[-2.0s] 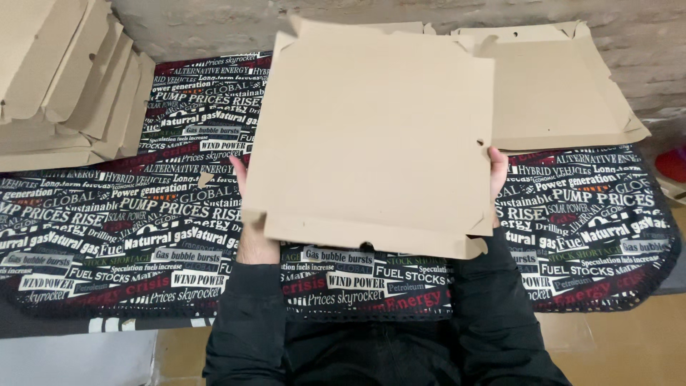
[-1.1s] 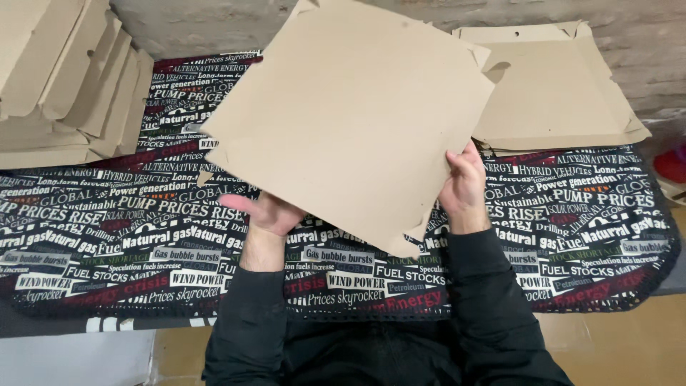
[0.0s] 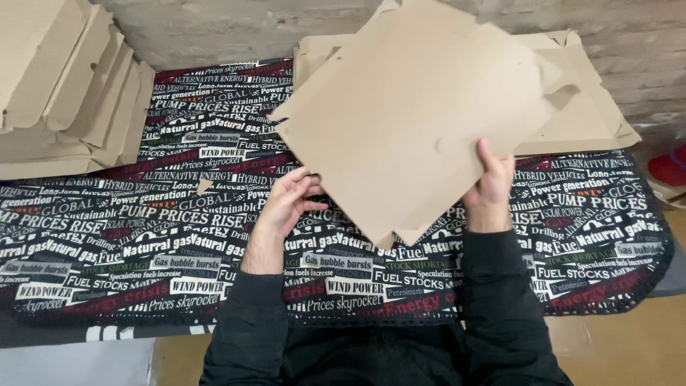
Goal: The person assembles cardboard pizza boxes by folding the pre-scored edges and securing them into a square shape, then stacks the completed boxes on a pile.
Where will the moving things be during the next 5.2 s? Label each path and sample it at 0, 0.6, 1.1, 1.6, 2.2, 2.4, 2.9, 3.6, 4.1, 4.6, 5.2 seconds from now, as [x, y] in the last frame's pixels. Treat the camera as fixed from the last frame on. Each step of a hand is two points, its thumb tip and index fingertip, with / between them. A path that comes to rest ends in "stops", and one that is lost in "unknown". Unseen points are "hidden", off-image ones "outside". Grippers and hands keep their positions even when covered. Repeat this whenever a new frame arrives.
brown cardboard pizza box half: [418, 116] [604, 66] [537, 93] stops
brown cardboard pizza box half: hidden [385, 104] [385, 104] [385, 104] [383, 101] [368, 119] [330, 142] [349, 129] [386, 115] [390, 110] [370, 115]
left hand: [309, 180]/[318, 169] [308, 178]/[317, 171] [306, 180]/[315, 172] [306, 180]/[315, 175] [301, 168]/[317, 173] [310, 176]/[310, 164] [312, 175]/[304, 170] [297, 171]/[298, 159] [360, 206]/[337, 180] [366, 205]/[367, 201] [312, 172]/[304, 157]
right hand: [481, 133]/[495, 129] [657, 120]/[670, 105] [572, 151]/[588, 146] [545, 127]/[549, 149] [412, 156]/[406, 155] [406, 171]/[401, 170] [394, 164]/[390, 160] [414, 160]/[415, 154] [421, 152]/[426, 150] [413, 154]/[423, 151] [415, 157]/[422, 145]

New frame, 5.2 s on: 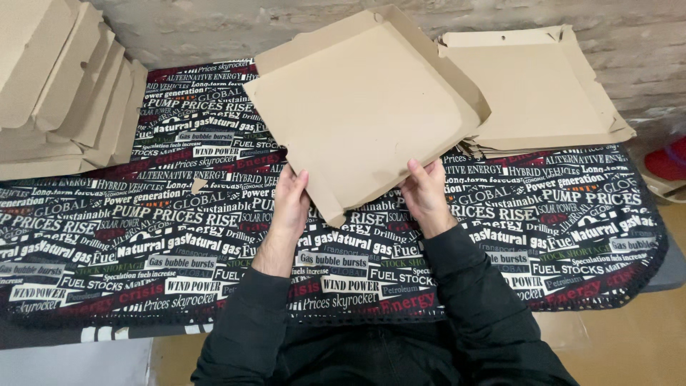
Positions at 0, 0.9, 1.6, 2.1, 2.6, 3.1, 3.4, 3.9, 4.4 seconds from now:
brown cardboard pizza box half: [364, 113] [372, 162] [393, 105] [402, 104] [372, 110] [377, 131] [367, 153] [396, 108] [398, 101]
left hand: [306, 170]/[299, 155] [286, 176]/[278, 172] [365, 207]/[361, 207] [360, 210]/[357, 205] [314, 183]/[308, 166] [295, 183]/[291, 167] [252, 159]/[289, 160] [376, 217]/[363, 205] [360, 210]/[359, 207]
right hand: [410, 155]/[417, 142] [453, 157]/[454, 155] [421, 156]/[422, 152] [422, 155]/[423, 149] [400, 176]/[404, 146] [514, 147]/[469, 131] [463, 150]/[451, 146] [422, 168]/[424, 142] [420, 164]/[428, 147]

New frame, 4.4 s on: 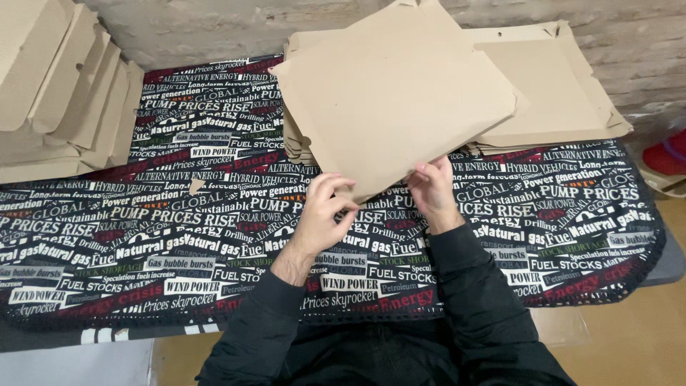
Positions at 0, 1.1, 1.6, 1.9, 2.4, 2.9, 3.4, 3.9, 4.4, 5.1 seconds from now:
brown cardboard pizza box half: [393, 99] [424, 113] [531, 84] [526, 86] [462, 91] stops
brown cardboard pizza box lid: [26, 59] [26, 59] [26, 59] [26, 59] [26, 59] [26, 59] [26, 59] outside outside [249, 122]
left hand: [357, 209]/[356, 206] [288, 165]/[296, 162] [294, 172]/[302, 170] [295, 173]/[302, 171] [293, 174]/[301, 172] [289, 172]/[292, 170] [54, 120]/[61, 133] outside/[6, 126] outside [355, 213]/[309, 188]
right hand: [417, 163]/[424, 144] [507, 118]/[505, 116] [539, 140]/[541, 135] [539, 139]/[543, 141] [534, 137]/[540, 146] [408, 193]/[421, 200] [403, 219]/[416, 218] [396, 211]/[414, 219] [403, 215]/[421, 219] [370, 160]/[367, 150]

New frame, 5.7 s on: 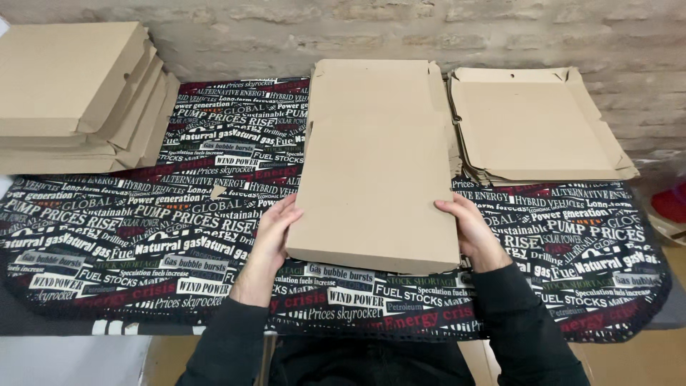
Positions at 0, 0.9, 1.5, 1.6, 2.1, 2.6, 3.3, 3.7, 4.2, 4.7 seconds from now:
brown cardboard pizza box lid: [375, 188] [597, 133] [621, 179] [589, 194] stops
brown cardboard pizza box tray: hidden [362, 198] [370, 195] [367, 193] [360, 141] [374, 126] [408, 123] [409, 126] [387, 159] [381, 143]
left hand: [300, 212]/[293, 197] [289, 198]/[277, 189] [301, 202]/[304, 198] [295, 197]/[298, 194] [276, 177]/[276, 173] [305, 169]/[305, 163] [361, 201]/[351, 200] [359, 207]/[348, 206] [256, 169]/[299, 161] [278, 169]/[296, 170]
right hand: [434, 200]/[432, 193] [670, 207]/[662, 190] [525, 182]/[534, 177] [506, 196]/[516, 188] [542, 160]/[483, 153] [415, 183]/[421, 173] [447, 169]/[449, 164] [453, 170]/[452, 166] [483, 149]/[462, 154] [509, 175]/[461, 158]

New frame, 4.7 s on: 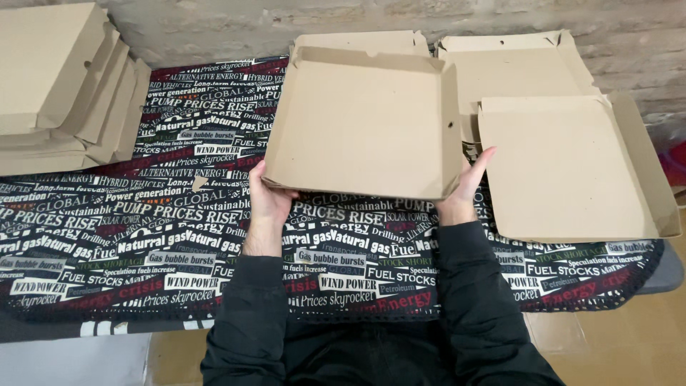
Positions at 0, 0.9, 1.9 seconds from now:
brown cardboard pizza box tray: [364, 123] [397, 107] [386, 119]
left hand: [259, 157]/[279, 158] [342, 188]/[333, 186] [247, 157]/[282, 150]
right hand: [498, 150]/[449, 135] [412, 164]/[421, 156] [466, 143]/[455, 137]

